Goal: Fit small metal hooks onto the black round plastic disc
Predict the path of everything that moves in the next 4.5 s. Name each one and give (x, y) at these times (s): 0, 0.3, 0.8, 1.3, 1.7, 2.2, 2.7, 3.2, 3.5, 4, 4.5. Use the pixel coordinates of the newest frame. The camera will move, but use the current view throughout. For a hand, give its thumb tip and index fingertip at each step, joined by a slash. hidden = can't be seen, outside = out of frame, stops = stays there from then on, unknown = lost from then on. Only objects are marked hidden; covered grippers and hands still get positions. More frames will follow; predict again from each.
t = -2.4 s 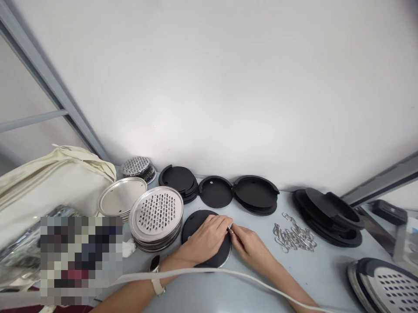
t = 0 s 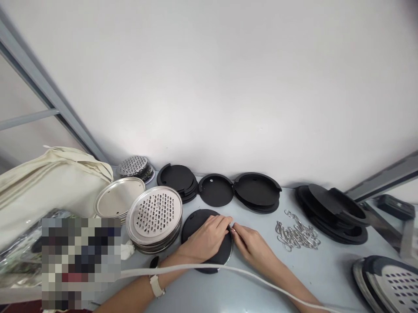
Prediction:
left hand: (226, 230)/(235, 229) (225, 230)/(233, 225) (224, 231)/(234, 219) (223, 233)/(234, 220) (223, 232)/(233, 221) (223, 233)/(234, 221) (223, 232)/(234, 221) (224, 232)/(233, 218) (225, 233)/(235, 224) stops

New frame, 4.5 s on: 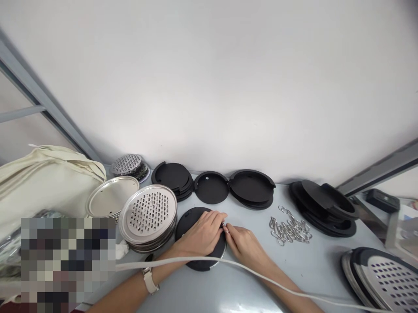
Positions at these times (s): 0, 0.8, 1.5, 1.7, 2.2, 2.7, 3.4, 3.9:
left hand: (221, 229)/(229, 222) (221, 228)/(227, 225) (222, 228)/(228, 225) (222, 228)/(228, 225) (221, 227)/(226, 226) (222, 228)/(224, 230) stops

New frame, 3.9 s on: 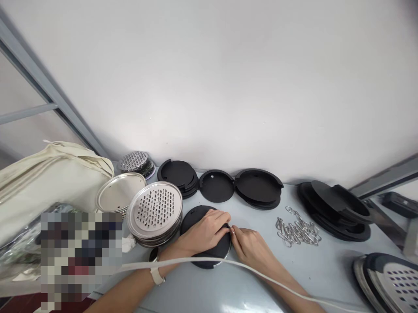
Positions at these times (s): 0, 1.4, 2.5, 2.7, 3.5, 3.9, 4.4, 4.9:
black round plastic disc: (206, 237) (205, 238) (207, 246) (208, 247) stops
left hand: (228, 228)/(229, 229) (228, 229)/(226, 225) (225, 236)/(221, 233) (225, 234)/(221, 232) (222, 226)/(225, 223) (223, 226)/(226, 224) (222, 224)/(224, 223) (218, 223)/(225, 221)
right hand: (233, 232)/(233, 240) (236, 230)/(249, 237) (236, 229)/(234, 236) (238, 233)/(242, 242) (234, 234)/(236, 230) (231, 238)/(233, 233) (230, 233)/(233, 234) (230, 232)/(236, 238)

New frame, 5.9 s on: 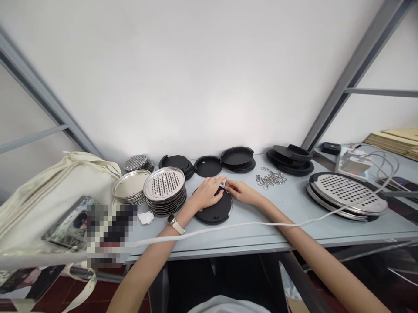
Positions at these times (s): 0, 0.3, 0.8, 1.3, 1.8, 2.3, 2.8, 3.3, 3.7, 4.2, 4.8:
left hand: (223, 190)/(228, 180) (223, 190)/(228, 181) (223, 191)/(229, 182) (223, 186)/(227, 183) (222, 185)/(226, 183) (221, 184)/(226, 175) (219, 183)/(225, 181) (219, 184)/(225, 184) (217, 183)/(222, 182) stops

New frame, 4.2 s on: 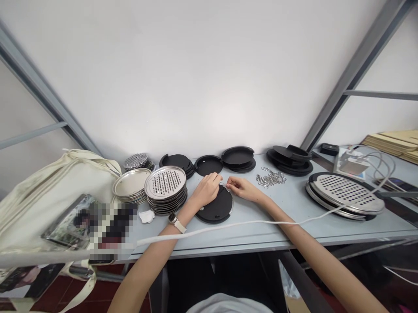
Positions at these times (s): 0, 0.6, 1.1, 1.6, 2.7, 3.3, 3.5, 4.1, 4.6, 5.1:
left hand: (217, 184)/(222, 183) (216, 185)/(227, 181) (225, 191)/(225, 185) (225, 190)/(224, 188) (225, 192)/(228, 182) (226, 193)/(230, 185) (226, 193)/(230, 186) (226, 192)/(230, 186) (226, 193)/(229, 185) (226, 192)/(228, 190)

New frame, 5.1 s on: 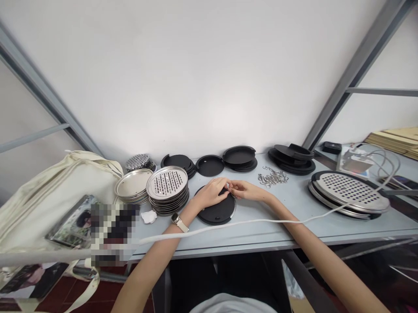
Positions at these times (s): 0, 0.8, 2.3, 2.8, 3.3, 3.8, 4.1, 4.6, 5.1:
left hand: (228, 192)/(230, 189) (228, 191)/(232, 185) (228, 191)/(231, 187) (229, 190)/(228, 190) (227, 185)/(228, 186) (224, 184)/(228, 183) (221, 183)/(225, 184) (220, 186)/(225, 187) (226, 191)/(226, 192)

